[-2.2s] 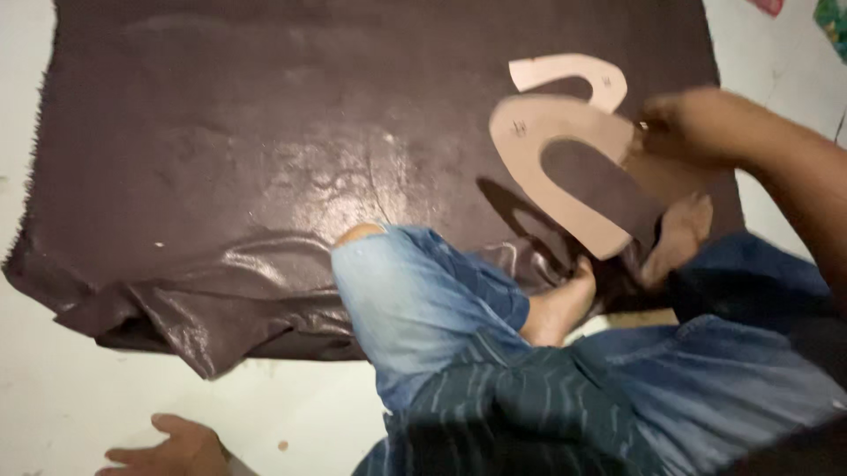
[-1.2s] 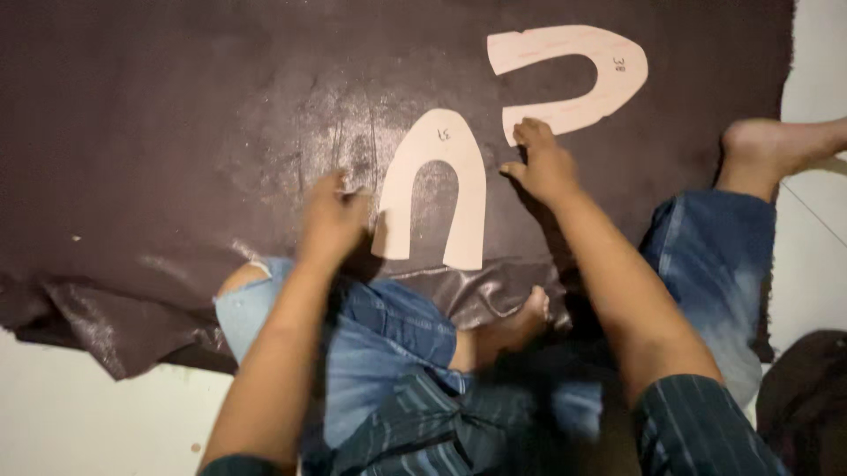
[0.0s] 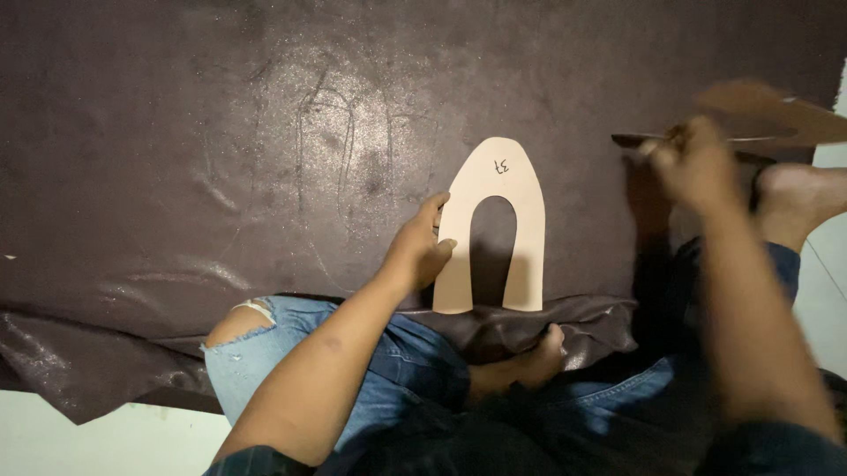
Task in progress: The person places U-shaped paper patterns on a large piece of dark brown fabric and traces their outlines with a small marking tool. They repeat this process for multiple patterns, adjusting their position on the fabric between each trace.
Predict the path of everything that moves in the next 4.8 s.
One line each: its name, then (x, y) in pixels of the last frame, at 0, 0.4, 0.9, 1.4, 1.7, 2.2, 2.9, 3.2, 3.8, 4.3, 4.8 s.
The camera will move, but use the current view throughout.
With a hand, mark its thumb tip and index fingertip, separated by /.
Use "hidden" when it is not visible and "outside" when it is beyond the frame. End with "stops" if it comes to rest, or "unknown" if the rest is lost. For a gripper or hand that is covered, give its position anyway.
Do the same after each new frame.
U-shaped paper pattern marked 37: (496, 184) (488, 165) (486, 153) (497, 129) (500, 123) (501, 114) stops
U-shaped paper pattern marked 38: (748, 119) (706, 126) (738, 88) stops
small marking tool: (672, 135) (620, 181) (559, 235) (565, 227) (568, 224) (563, 221) (562, 231) stops
left hand: (451, 242)/(442, 192) (440, 225)/(431, 186) (434, 217)/(432, 179) (423, 221)/(418, 185) (435, 243)/(426, 187) (434, 247)/(426, 184) (430, 244)/(430, 188) (431, 243)/(430, 188) (429, 240)/(429, 187) (430, 239)/(429, 188) (420, 230)/(418, 185)
right hand: (656, 148)/(685, 130) (680, 151)/(692, 129) (539, 239)/(550, 230) (539, 224)/(548, 218) (544, 216)/(550, 210) (541, 211)/(545, 207) (537, 238)/(544, 205) (536, 252)/(545, 203) stops

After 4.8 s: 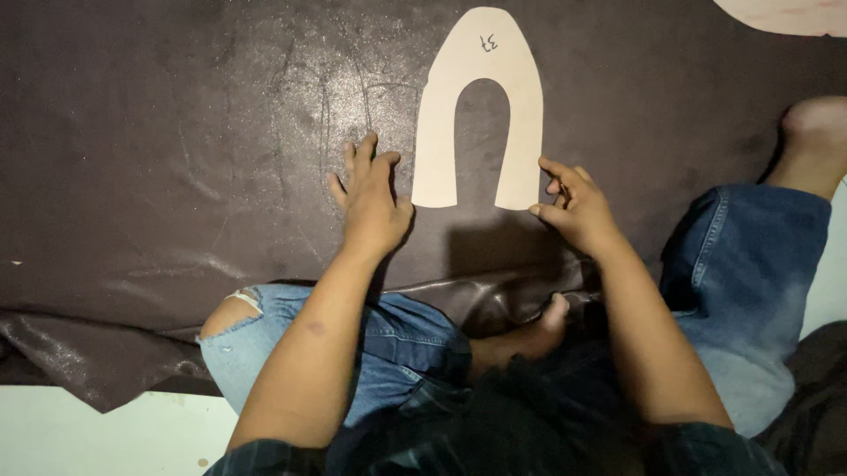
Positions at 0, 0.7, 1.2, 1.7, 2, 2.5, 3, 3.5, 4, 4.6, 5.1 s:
small marking tool: (562, 193) (562, 191) (561, 191) (561, 190) (562, 191) (563, 189) (557, 177) (423, 168) (422, 186) (420, 195) (418, 186)
left hand: (410, 204)/(403, 157) (417, 213)/(416, 163) (418, 210)/(415, 162) (419, 209)/(415, 161) (410, 204)/(408, 163) (471, 219)/(449, 169) (456, 207)/(443, 173) (489, 237)/(456, 192) (489, 233)/(458, 187) (489, 233)/(472, 201) (486, 236)/(466, 193)
right hand: (534, 211)/(541, 163) (534, 211)/(540, 162) (533, 210)/(539, 162) (534, 209)/(539, 160) (535, 210)/(541, 162) (537, 209)/(542, 159) (537, 184)/(547, 154) (432, 152)/(433, 151) (429, 174)/(426, 173) (422, 194)/(421, 195) (422, 177)/(422, 179)

